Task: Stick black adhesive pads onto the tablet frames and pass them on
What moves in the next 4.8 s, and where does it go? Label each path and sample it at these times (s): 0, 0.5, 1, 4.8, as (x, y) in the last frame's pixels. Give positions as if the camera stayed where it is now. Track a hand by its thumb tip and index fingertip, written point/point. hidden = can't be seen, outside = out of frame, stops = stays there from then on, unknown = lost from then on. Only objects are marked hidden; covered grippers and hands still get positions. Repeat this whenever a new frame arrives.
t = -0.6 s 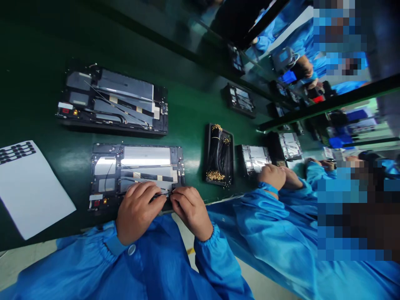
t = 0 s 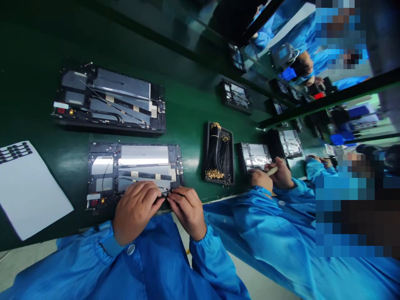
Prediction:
black tablet frame with silver panel: (134, 175) (135, 175) (135, 173) (107, 96)
left hand: (163, 197)/(161, 195) (160, 199)/(160, 196) (120, 210)/(123, 196) unknown

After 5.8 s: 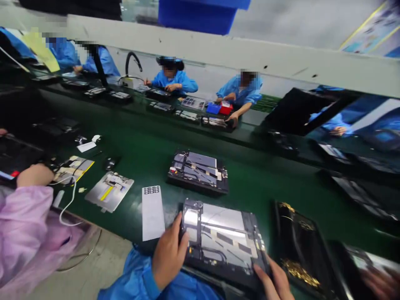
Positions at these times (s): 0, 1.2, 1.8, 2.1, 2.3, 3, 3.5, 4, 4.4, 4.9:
black tablet frame with silver panel: (222, 240) (206, 222) (210, 216) stops
left hand: (186, 235)/(181, 215) (153, 204)/(147, 184) (194, 239)/(195, 239) (197, 241)/(199, 242) (203, 242)/(204, 244) (205, 240)/(206, 243) (206, 240)/(206, 242) (206, 240)/(207, 243) (201, 242)/(201, 240) (197, 244)/(199, 239)
right hand: (256, 265)/(256, 255) (160, 187)/(159, 189) (208, 248)/(204, 246) (214, 249)/(210, 245) (213, 248)/(209, 245) (215, 248)/(211, 244) (215, 246)/(213, 244) (218, 254)/(211, 241) (217, 259)/(211, 242) (218, 255)/(213, 238)

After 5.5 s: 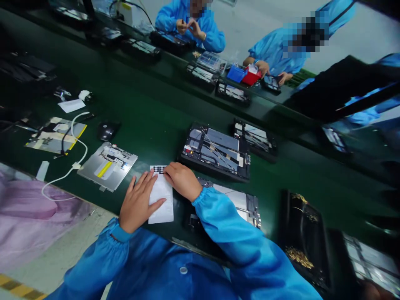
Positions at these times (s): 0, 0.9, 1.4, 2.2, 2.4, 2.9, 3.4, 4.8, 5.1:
black tablet frame with silver panel: (228, 207) (228, 207) (228, 207) (215, 203) stops
left hand: (164, 198)/(159, 175) (165, 199)/(164, 181) (164, 199)/(163, 181) (225, 239)/(227, 238) (228, 239)/(228, 240) (229, 238)/(229, 239) (233, 239)/(232, 240) (233, 238)/(236, 240) (212, 224)/(214, 215)
right hand: (165, 175)/(166, 176) (171, 183)/(171, 184) (169, 169)/(167, 172) (246, 249)/(243, 247) (242, 248)/(237, 244) (239, 244)/(234, 241) (239, 243)/(233, 240) (241, 256)/(244, 241) (236, 254)/(239, 238)

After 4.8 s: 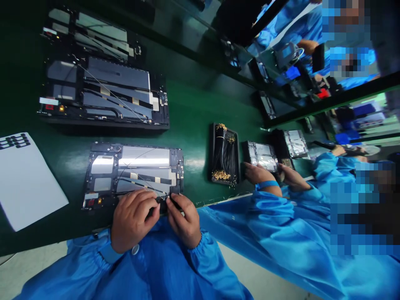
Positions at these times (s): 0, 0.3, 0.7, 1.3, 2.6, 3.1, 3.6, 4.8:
black tablet frame with silver panel: (134, 176) (136, 174) (135, 177) (124, 175) (94, 93) stops
black tablet frame with silver panel: (94, 36) (94, 36) (94, 36) (94, 36) hidden hidden (121, 214) (110, 185)
left hand: (157, 203)/(157, 205) (128, 204)/(125, 195) (114, 205)/(87, 170) (78, 225)/(36, 182) unknown
right hand: (172, 211)/(167, 200) (167, 212)/(162, 200) (169, 203)/(178, 183) (172, 202)/(179, 182) unknown

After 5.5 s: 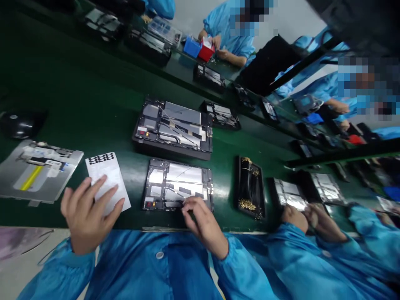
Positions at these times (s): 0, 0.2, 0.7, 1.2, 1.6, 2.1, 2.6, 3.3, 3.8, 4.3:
left hand: (121, 198)/(120, 188) (159, 216)/(163, 212) (164, 213)/(167, 211) (169, 211)/(172, 211) (171, 210)/(172, 211) (171, 211)/(172, 208) (126, 195)/(126, 186) (123, 198)/(123, 182) (123, 197)/(123, 180) (161, 219)/(170, 212)
right hand: (187, 212)/(183, 213) (182, 218)/(177, 216) (177, 214)/(173, 211) (181, 216)/(176, 212) (181, 213)/(177, 210) (180, 219)/(176, 211) (175, 221)/(171, 213) (118, 166)/(120, 167) (123, 163)/(123, 166) (214, 216)/(210, 214)

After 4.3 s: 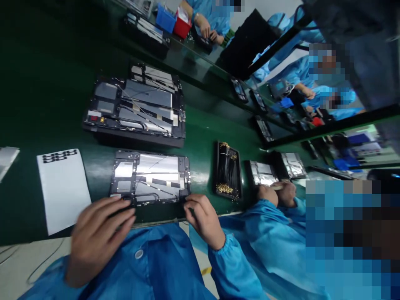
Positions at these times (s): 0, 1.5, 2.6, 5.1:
black tablet frame with silver panel: (151, 178) (148, 180) (147, 181) (130, 132)
left hand: (126, 221)/(133, 212) (174, 203)/(175, 203) (173, 203)/(175, 201) unknown
right hand: (187, 207)/(183, 206) (183, 205)/(180, 202) (183, 207)/(178, 199) unknown

